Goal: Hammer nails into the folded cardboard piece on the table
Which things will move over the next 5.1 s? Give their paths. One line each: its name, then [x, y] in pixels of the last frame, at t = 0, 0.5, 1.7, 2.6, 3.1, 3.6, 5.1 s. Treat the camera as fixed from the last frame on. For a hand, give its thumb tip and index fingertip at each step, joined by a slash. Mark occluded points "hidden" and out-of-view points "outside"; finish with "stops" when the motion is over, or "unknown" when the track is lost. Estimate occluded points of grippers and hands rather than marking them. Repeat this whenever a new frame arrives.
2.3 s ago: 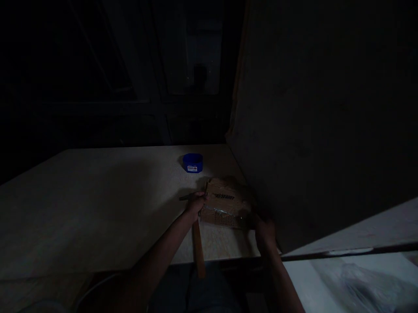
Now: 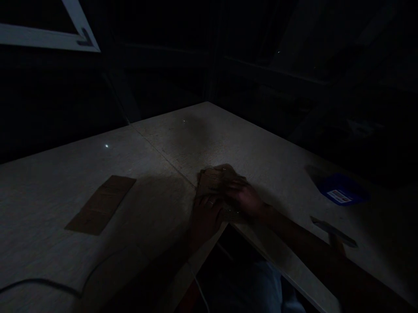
right hand: [226, 197]/[217, 197] [226, 191]/[219, 191] [193, 183]/[189, 186] [226, 189]/[225, 191] [228, 193]/[222, 196] [230, 194]/[226, 199] [228, 191]/[228, 193]

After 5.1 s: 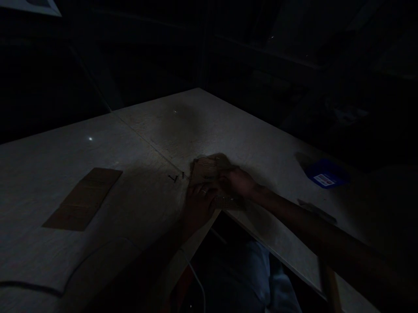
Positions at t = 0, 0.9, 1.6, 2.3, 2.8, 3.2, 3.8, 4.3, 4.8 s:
left hand: [216, 199]/[219, 192] [216, 200]/[217, 193] [216, 200]/[219, 193] [216, 199]/[219, 192] [216, 200]/[217, 193] [217, 199]/[220, 192] [216, 199]/[219, 192] [216, 200]/[218, 193] [208, 193]/[212, 184]
right hand: [220, 179]/[220, 182] [185, 169]/[183, 172] [207, 180]/[208, 181] [209, 164]/[202, 164] [178, 168]/[175, 170] [194, 168]/[199, 169] unknown

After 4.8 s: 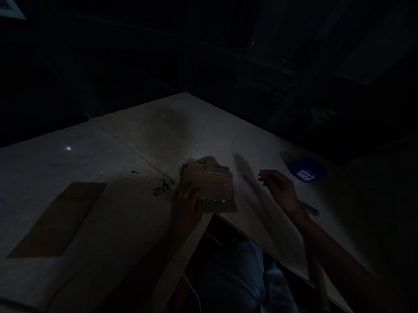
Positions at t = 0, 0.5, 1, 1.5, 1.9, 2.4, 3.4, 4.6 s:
folded cardboard piece: [208, 185] [211, 186] [243, 189] [279, 199] [292, 207] [298, 210] [301, 215] [306, 214]
wooden-handled hammer: [312, 248] [331, 249] [342, 249] [411, 262] outside outside outside outside
left hand: [199, 199]/[203, 190] [206, 200]/[202, 187] [238, 201]/[234, 186] [272, 209]/[274, 195] [283, 215]/[285, 198] [283, 202]/[279, 185] [294, 186]/[280, 196] [278, 206]/[271, 199]

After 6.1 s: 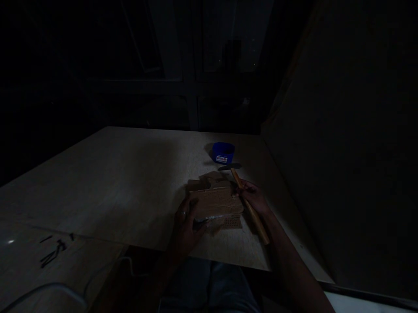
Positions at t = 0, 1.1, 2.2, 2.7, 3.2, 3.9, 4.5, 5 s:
wooden-handled hammer: [246, 200] [247, 205] [253, 210] [248, 213] [248, 209] stops
small dark nail: hidden hidden hidden hidden hidden hidden [73, 250] [90, 226]
left hand: [205, 221]/[199, 201] [223, 228]/[221, 208] [162, 217]/[164, 207] unknown
right hand: [236, 190]/[235, 182] [246, 191]/[241, 185] [252, 196]/[243, 188] [246, 199]/[237, 194] [245, 197]/[240, 191] [241, 200]/[236, 195] stops

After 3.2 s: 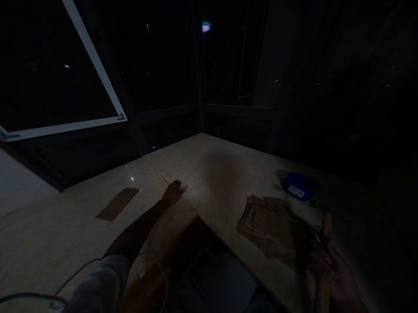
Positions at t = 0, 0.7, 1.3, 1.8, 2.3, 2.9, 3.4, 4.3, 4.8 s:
wooden-handled hammer: [325, 256] [320, 253] [321, 254] [323, 255] [333, 257] [333, 253] [327, 255] [328, 254] [339, 259]
small dark nail: hidden hidden [174, 196] [190, 187] [271, 203] [289, 222] [289, 223] [291, 226] [290, 228]
right hand: [325, 241]/[317, 232] [317, 240]/[309, 231] [317, 240]/[309, 231] [318, 238]/[310, 231] [334, 239]/[325, 230] [333, 235]/[332, 229] [319, 231]/[318, 228] [318, 232]/[316, 228] [328, 241]/[320, 233]

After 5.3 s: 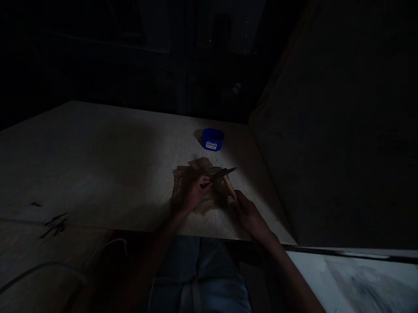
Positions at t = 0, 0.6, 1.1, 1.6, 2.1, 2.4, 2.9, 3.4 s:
left hand: [211, 185]/[211, 181] [211, 186]/[211, 180] [211, 185]/[211, 176] [211, 186]/[208, 173] [211, 184]/[210, 175] [210, 185]/[211, 175] [149, 185]/[148, 177] [36, 247]/[46, 235]
right hand: [229, 199]/[225, 195] [226, 199]/[223, 197] [230, 196]/[226, 195] [227, 179]/[226, 180] [227, 182]/[224, 181] [227, 183]/[225, 182] [232, 186]/[228, 183] [231, 188]/[227, 185]

